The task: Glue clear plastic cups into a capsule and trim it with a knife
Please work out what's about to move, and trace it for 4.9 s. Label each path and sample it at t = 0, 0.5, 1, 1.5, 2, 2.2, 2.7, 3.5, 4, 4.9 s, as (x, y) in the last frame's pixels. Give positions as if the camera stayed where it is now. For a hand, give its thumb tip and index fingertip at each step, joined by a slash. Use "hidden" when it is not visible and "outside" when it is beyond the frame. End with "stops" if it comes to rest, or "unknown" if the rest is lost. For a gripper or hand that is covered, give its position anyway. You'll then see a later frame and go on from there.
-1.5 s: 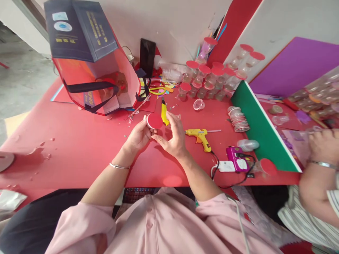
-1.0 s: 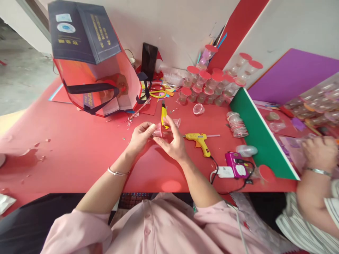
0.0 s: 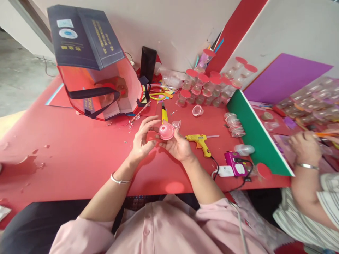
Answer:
clear cup capsule with red base: (166, 132) (164, 132) (163, 133) (163, 134) (150, 128) (150, 127) (150, 127) (149, 126) (148, 124) (149, 131)
yellow utility knife: (164, 115) (164, 115) (164, 115) (164, 115) (164, 115) (164, 115) (164, 115) (164, 115) (164, 115) (170, 139)
small clear plastic cup: (176, 125) (176, 125) (176, 125) (176, 125) (176, 125) (176, 125) (176, 125) (176, 125) (175, 102) (165, 105)
yellow hot glue gun: (200, 141) (200, 141) (200, 141) (200, 141) (200, 141) (200, 141) (199, 140) (205, 132) stops
left hand: (159, 139)/(160, 122) (166, 138)/(163, 126) (168, 142)/(162, 126) (167, 138)/(163, 127) (151, 124)/(151, 121) (150, 124)/(151, 121) (150, 124)/(150, 122) (147, 122)/(150, 120) (147, 122)/(149, 120) (147, 121)/(154, 127)
right hand: (175, 126)/(161, 123) (177, 123)/(160, 130) (171, 125)/(156, 129) (170, 126)/(160, 130) (168, 132)/(165, 131) (170, 131)/(168, 128) (202, 147)/(206, 137) (181, 129)/(188, 117) (177, 106)/(173, 97) (170, 142)/(169, 135)

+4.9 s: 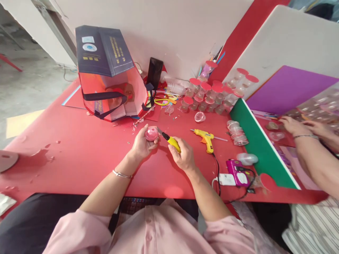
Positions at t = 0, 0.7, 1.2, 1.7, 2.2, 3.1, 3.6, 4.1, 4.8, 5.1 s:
yellow utility knife: (172, 142) (166, 142) (166, 144) (167, 144) (168, 143) (171, 142) (171, 142) (186, 135) (173, 141) (173, 142)
left hand: (150, 123)/(156, 130) (150, 125)/(155, 130) (153, 125)/(158, 132) (155, 127)/(158, 132) (156, 127)/(160, 131) (163, 140)/(162, 134) (164, 140)/(162, 134) (166, 143)/(162, 136) (163, 139)/(159, 133) (160, 140)/(159, 129)
right hand: (171, 145)/(171, 138) (167, 146)/(166, 138) (166, 147)/(166, 137) (167, 148)/(165, 138) (170, 147)/(167, 137) (171, 145)/(170, 137) (171, 145)/(170, 137) (185, 138)/(185, 130) (172, 145)/(167, 137) (172, 145)/(167, 138)

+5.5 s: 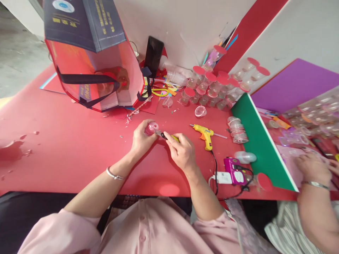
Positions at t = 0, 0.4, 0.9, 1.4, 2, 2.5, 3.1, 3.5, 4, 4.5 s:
yellow utility knife: (169, 138) (168, 138) (171, 135) (167, 139) (178, 131) (167, 137) (166, 137) (167, 137) (166, 137) (174, 132)
right hand: (169, 141)/(164, 133) (168, 141)/(164, 133) (174, 138)/(170, 129) (168, 141)/(163, 133) (178, 137)/(175, 128) (170, 141)/(165, 132) (169, 142)/(164, 132) (169, 142)/(165, 133) (169, 142)/(165, 133) (177, 137)/(174, 129)

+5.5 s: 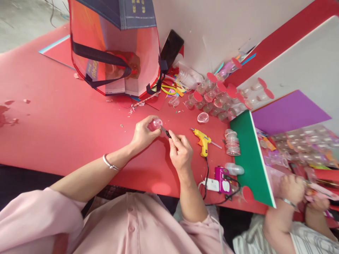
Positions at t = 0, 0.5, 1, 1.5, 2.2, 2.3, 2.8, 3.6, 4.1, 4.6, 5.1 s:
yellow utility knife: (169, 135) (170, 135) (169, 136) (184, 132) (168, 137) (169, 136) (177, 133) (169, 136) (173, 134) (170, 136) (180, 133)
right hand: (171, 140)/(168, 132) (172, 140)/(170, 131) (171, 140)/(168, 132) (184, 137)/(184, 128) (171, 140)/(168, 132) (171, 140)/(168, 132) (179, 138)/(178, 129) (172, 139)/(170, 131) (175, 138)/(173, 130) (172, 139)/(170, 131) (182, 137)/(181, 128)

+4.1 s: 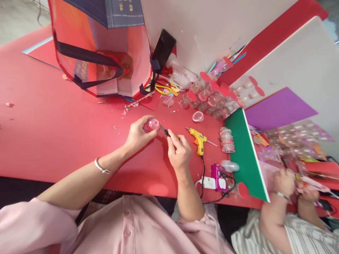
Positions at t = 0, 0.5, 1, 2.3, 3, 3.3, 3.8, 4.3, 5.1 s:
yellow utility knife: (168, 135) (165, 136) (175, 133) (165, 136) (166, 135) (166, 136) (174, 132) (166, 136) (166, 135)
right hand: (170, 139)/(168, 131) (167, 140)/(165, 132) (177, 137)/(176, 128) (168, 141)/(165, 132) (170, 139)/(168, 130) (168, 140)/(166, 131) (175, 137)/(174, 129) (168, 140)/(166, 131) (169, 140)/(166, 131)

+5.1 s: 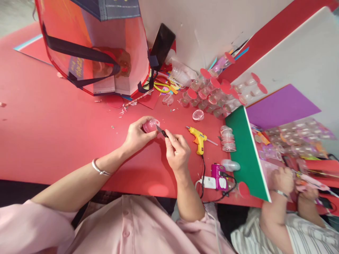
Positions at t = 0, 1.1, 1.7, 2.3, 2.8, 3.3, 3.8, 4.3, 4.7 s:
yellow utility knife: (165, 135) (165, 134) (165, 135) (166, 137) (168, 138) (169, 138) (170, 138) (181, 135) (168, 139)
right hand: (168, 140)/(166, 131) (168, 139)/(166, 130) (165, 140)/(165, 131) (165, 140)/(160, 130) (167, 141)/(160, 130) (167, 141)/(160, 130) (168, 141)/(161, 131) (178, 139)/(172, 127) (165, 142)/(160, 131)

